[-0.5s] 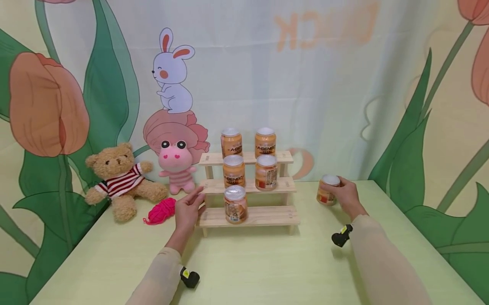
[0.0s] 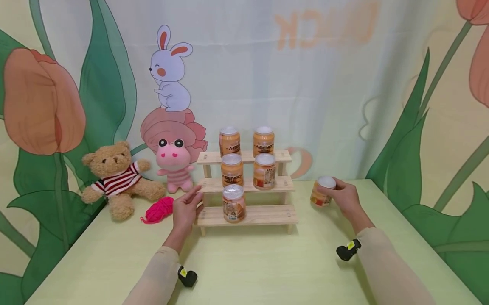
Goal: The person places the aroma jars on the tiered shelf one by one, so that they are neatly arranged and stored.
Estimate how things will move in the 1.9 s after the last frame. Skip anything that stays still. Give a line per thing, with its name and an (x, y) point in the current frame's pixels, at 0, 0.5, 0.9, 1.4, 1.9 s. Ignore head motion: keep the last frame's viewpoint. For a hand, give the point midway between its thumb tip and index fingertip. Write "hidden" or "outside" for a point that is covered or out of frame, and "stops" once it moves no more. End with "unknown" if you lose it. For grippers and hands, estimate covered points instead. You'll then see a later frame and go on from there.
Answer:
orange aroma jar with white lid: (322, 192) (320, 198) (303, 203) (282, 206) (274, 204)
right hand: (317, 180) (314, 184) (297, 190) (276, 193) (269, 191)

